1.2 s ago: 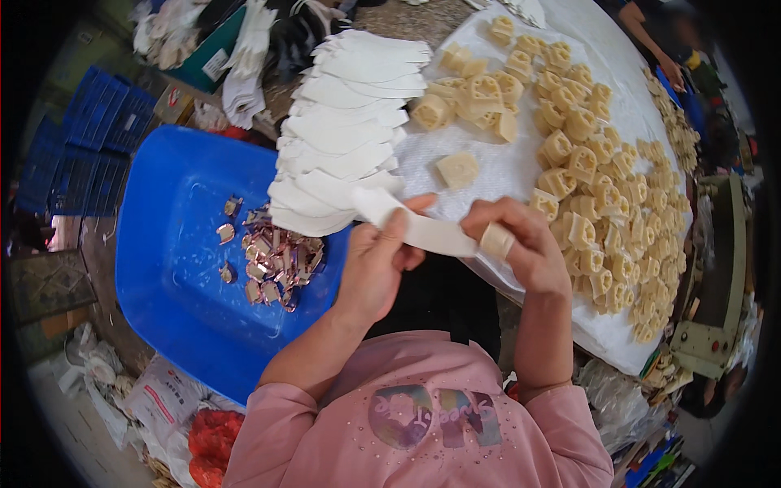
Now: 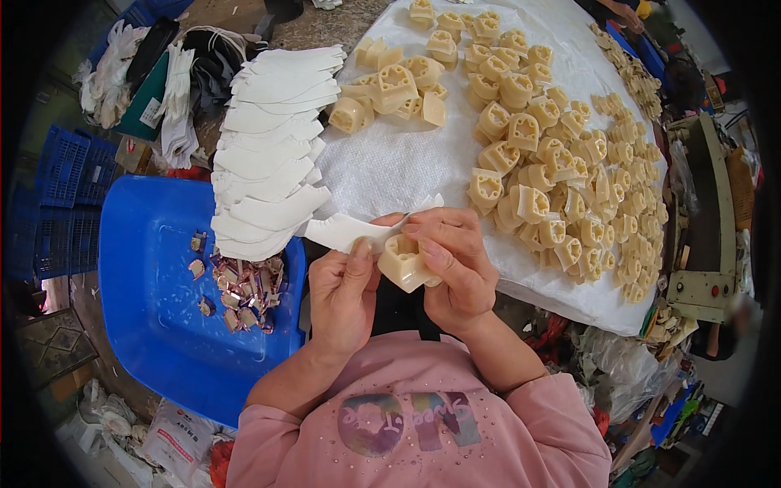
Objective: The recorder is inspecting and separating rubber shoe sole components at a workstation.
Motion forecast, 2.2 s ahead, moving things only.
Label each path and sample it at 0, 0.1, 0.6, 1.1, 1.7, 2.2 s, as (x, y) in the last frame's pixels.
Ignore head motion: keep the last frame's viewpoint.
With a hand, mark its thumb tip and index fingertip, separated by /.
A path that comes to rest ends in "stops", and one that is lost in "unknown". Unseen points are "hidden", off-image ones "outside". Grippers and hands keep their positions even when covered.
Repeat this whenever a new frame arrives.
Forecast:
white curved covering strip: (370, 232) (370, 235) (365, 245) (374, 243) (394, 252) (394, 267)
beige shoe heel block: (405, 262) (405, 262) (404, 253) (394, 244) (412, 262) (412, 282)
left hand: (355, 244)/(389, 228) (360, 246)/(394, 234) (367, 257)/(388, 239) (367, 247)/(375, 236) (376, 250)/(385, 232) (395, 270)/(391, 258)
right hand: (406, 253)/(412, 243) (408, 252)/(415, 242) (412, 244)/(418, 236) (416, 264)/(412, 260) (412, 260)/(408, 249) (412, 278)/(406, 267)

